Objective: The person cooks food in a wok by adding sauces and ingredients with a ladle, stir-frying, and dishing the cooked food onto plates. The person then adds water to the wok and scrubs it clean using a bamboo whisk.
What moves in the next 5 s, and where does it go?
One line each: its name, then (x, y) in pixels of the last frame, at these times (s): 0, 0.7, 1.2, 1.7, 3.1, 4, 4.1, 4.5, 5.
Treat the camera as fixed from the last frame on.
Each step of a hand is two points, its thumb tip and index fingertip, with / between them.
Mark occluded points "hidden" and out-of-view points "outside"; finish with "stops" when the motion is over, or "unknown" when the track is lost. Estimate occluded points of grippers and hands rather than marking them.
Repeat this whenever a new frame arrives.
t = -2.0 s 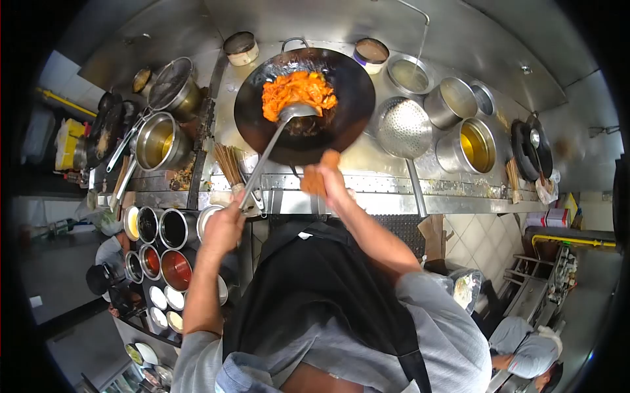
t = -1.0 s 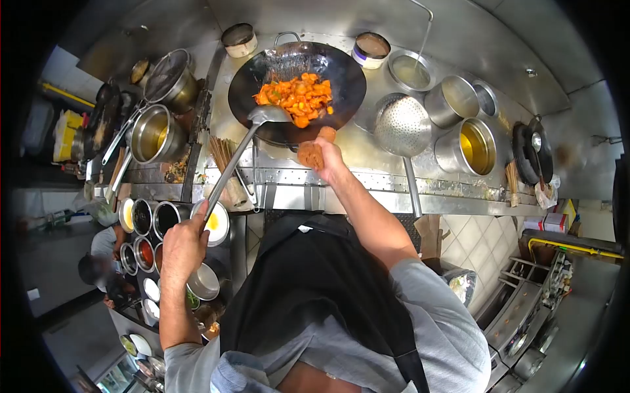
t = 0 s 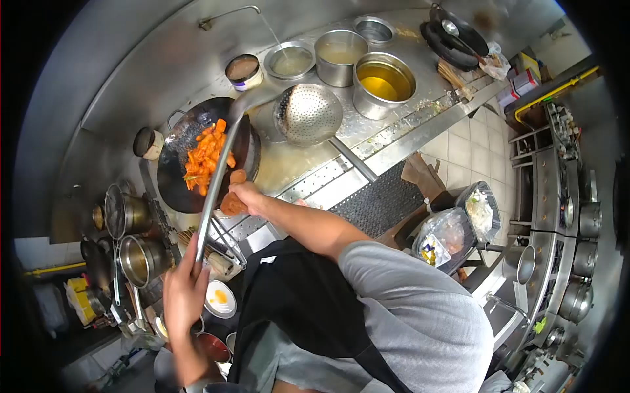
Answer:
black wok: (204, 155) (202, 151) (197, 157) (197, 169) (202, 176) (221, 178) stops
long-handled metal ladle: (217, 177) (348, 110) (160, 179) (178, 234) (164, 248) (201, 237) (198, 235) (203, 231) (201, 222)
orange cloth: (234, 196) (233, 194) (233, 198) (233, 205) (255, 213) (289, 218) stops
left hand: (205, 275)/(192, 238) (339, 144)/(338, 122) (177, 245)/(161, 225) (184, 310)/(171, 288) (185, 315)/(171, 297) (208, 276)/(211, 261) (207, 276)/(211, 260) (219, 273)/(213, 256) (220, 268)/(211, 253)
right hand: (227, 189)/(228, 192) (230, 188)/(230, 193) (225, 189)/(223, 194) (227, 197)/(226, 196) (247, 206)/(245, 208) (280, 213)/(278, 211) stops

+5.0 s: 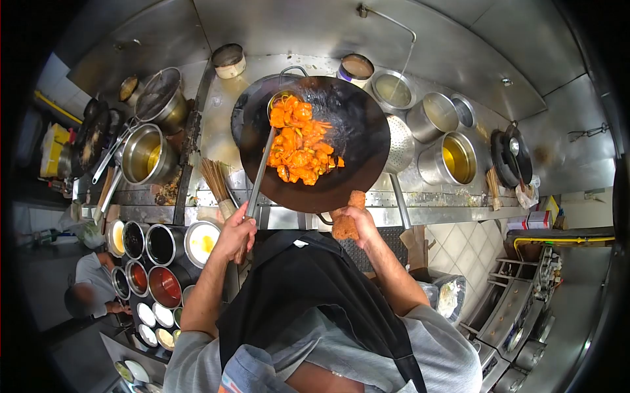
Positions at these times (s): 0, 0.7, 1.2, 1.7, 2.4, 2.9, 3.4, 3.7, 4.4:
black wok: (315, 144) (319, 142) (317, 192) (324, 341) (367, 360) (359, 351) (358, 347) (361, 347) (384, 321)
long-handled metal ladle: (263, 167) (271, 168) (331, 275) (389, 382) outside outside outside (419, 389) (422, 336)
orange cloth: (346, 220) (355, 215) (394, 209) (387, 285) (412, 309) (407, 299) (400, 295) (398, 302) (421, 283)
left hand: (254, 222)/(248, 201) (269, 229)/(271, 210) (359, 301)/(339, 284) (427, 369)/(405, 369) (413, 381)/(403, 387) (412, 383)/(404, 391) (425, 380)/(415, 388) (450, 368)/(433, 377) (439, 330)/(425, 330)
right hand: (344, 211)/(339, 208) (352, 206)/(346, 205) (387, 205)/(381, 207) (378, 293)/(373, 292) (407, 316)/(400, 316) (400, 307)/(394, 306) (393, 303)/(389, 303) (391, 309)/(392, 312) (418, 287)/(415, 289)

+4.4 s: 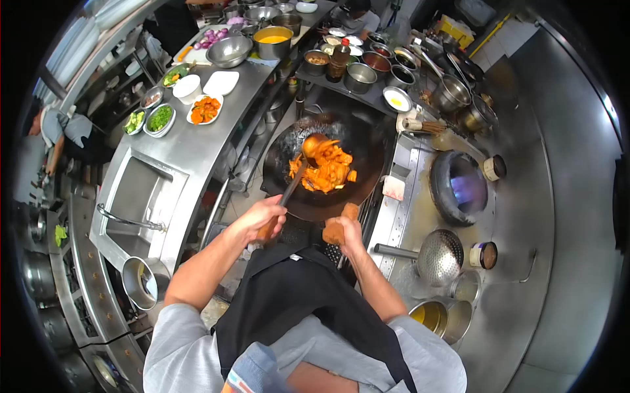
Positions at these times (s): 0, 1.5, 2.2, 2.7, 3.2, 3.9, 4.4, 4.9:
black wok: (325, 166) (303, 129) (315, 114) (326, 125) (325, 124) (325, 131) (336, 141) (335, 167)
long-handled metal ladle: (292, 187) (280, 144) (207, 98) (212, 102) (203, 100) (249, 126) (292, 177) (297, 193)
orange cloth: (337, 228) (343, 190) (347, 174) (353, 184) (352, 186) (338, 186) (339, 222) (348, 234)
left hand: (285, 213)/(288, 201) (265, 185)/(273, 170) (210, 118)/(208, 111) (213, 127)/(207, 114) (204, 129)/(197, 114) (234, 174)/(230, 152) (280, 206)/(281, 192) (277, 234)/(280, 211)
right hand: (338, 220)/(332, 219) (341, 179)/(336, 179) (346, 163)/(341, 162) (352, 174)/(348, 173) (351, 175)/(347, 174) (338, 173)/(328, 176) (340, 215)/(337, 212) (349, 224)/(343, 223)

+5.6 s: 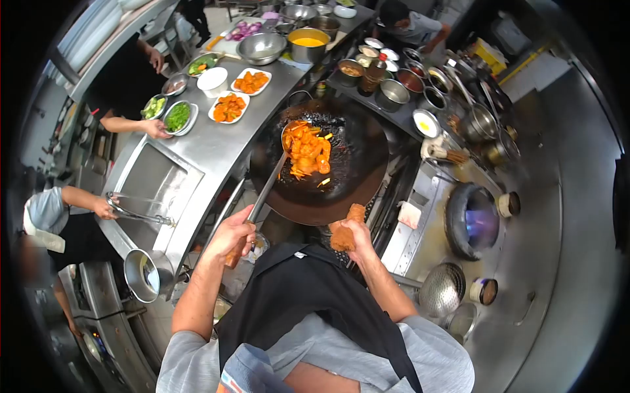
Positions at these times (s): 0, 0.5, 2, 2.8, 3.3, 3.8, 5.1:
black wok: (319, 161) (302, 104) (329, 107) (323, 158) (319, 177) (314, 170) (315, 114)
long-handled metal ladle: (270, 184) (241, 123) (208, 100) (271, 164) (292, 215) (294, 201) (206, 104)
orange cloth: (345, 233) (346, 169) (362, 170) (350, 226) (338, 235) (335, 231) (354, 181)
left hand: (254, 227)/(254, 205) (228, 173)/(229, 155) (215, 132)/(203, 120) (244, 208)/(249, 181) (265, 246)/(275, 232) (274, 236)/(284, 219) (208, 138)/(200, 124)
right hand: (345, 222)/(340, 220) (343, 158)/(337, 156) (360, 159)/(355, 156) (350, 216)/(345, 211) (337, 225)/(334, 224) (336, 219)/(332, 218) (352, 168)/(349, 168)

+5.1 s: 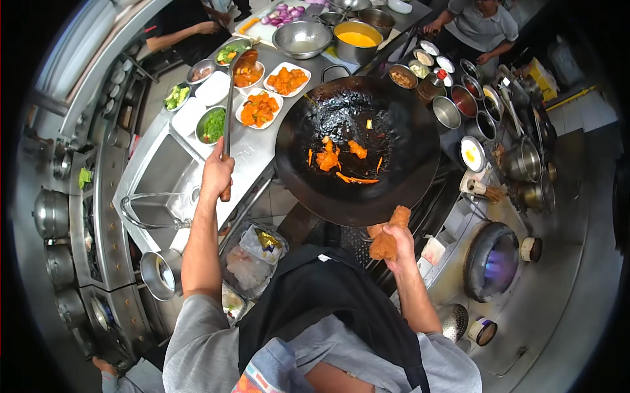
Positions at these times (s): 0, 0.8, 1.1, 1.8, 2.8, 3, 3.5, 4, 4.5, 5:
black wok: (357, 150) (367, 190) (368, 210) (354, 208) (373, 159) (376, 162) (376, 167) (373, 182) (371, 206) (354, 203)
long-handled metal ladle: (228, 118) (267, 184) (304, 236) (314, 258) (268, 124) (273, 123) (254, 117) (308, 213) (306, 243) (307, 256)
orange cloth: (387, 239) (375, 273) (363, 282) (364, 281) (386, 238) (388, 239) (386, 242) (378, 254) (363, 274) (361, 270)
left hand: (229, 161)/(221, 139) (235, 245)/(239, 211) (276, 277)/(281, 249) (285, 290)/(300, 270) (268, 167)/(259, 144) (269, 172)/(262, 146) (256, 158)/(244, 138) (274, 275)/(274, 252) (285, 286)/(286, 260) (276, 291)/(288, 274)
right hand: (388, 226)/(384, 221) (379, 263)/(376, 257) (366, 275)/(365, 268) (366, 272)/(364, 266) (389, 226)/(384, 220) (390, 228)/(387, 222) (390, 231)/(385, 227) (380, 244)/(376, 241) (368, 265)/(366, 259) (364, 260)/(361, 257)

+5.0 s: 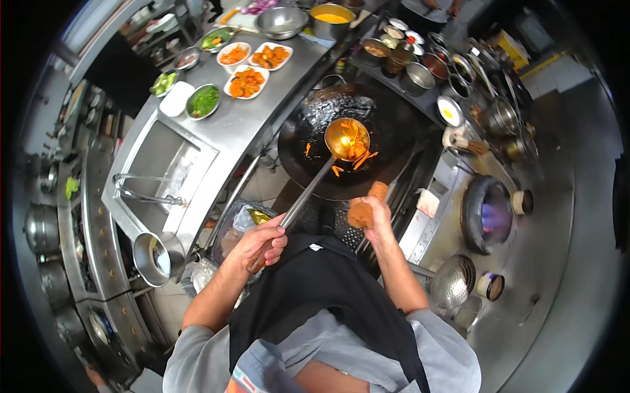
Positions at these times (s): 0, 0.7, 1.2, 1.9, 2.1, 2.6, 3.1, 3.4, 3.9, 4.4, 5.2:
black wok: (346, 142) (342, 103) (352, 112) (354, 125) (353, 131) (371, 145) (365, 158) (360, 155) (361, 139) (347, 146) (363, 131)
long-handled metal ladle: (309, 190) (231, 120) (223, 116) (251, 132) (300, 138) (294, 150) (351, 196) (339, 189) (298, 183) (327, 175) (229, 124)
orange cloth: (363, 209) (367, 177) (372, 187) (368, 200) (369, 206) (377, 217) (359, 216) (367, 217) (360, 212) (365, 212) (375, 205)
left hand: (280, 230)/(291, 214) (237, 163)/(225, 146) (228, 165)/(216, 145) (241, 189)/(235, 161) (284, 186)/(281, 160) (268, 196)/(269, 170) (324, 227)/(335, 215) (308, 232)/(315, 213) (287, 215)/(283, 194) (292, 220)/(305, 200) (230, 174)/(220, 150)
right hand: (365, 197)/(361, 196) (367, 164)/(361, 164) (373, 175)/(370, 172) (371, 188)/(368, 186) (370, 194)/(365, 191) (379, 208)/(377, 203) (363, 208)/(364, 204) (370, 207)/(367, 205) (362, 202)/(363, 196) (366, 202)/(362, 201) (378, 194)/(374, 192)

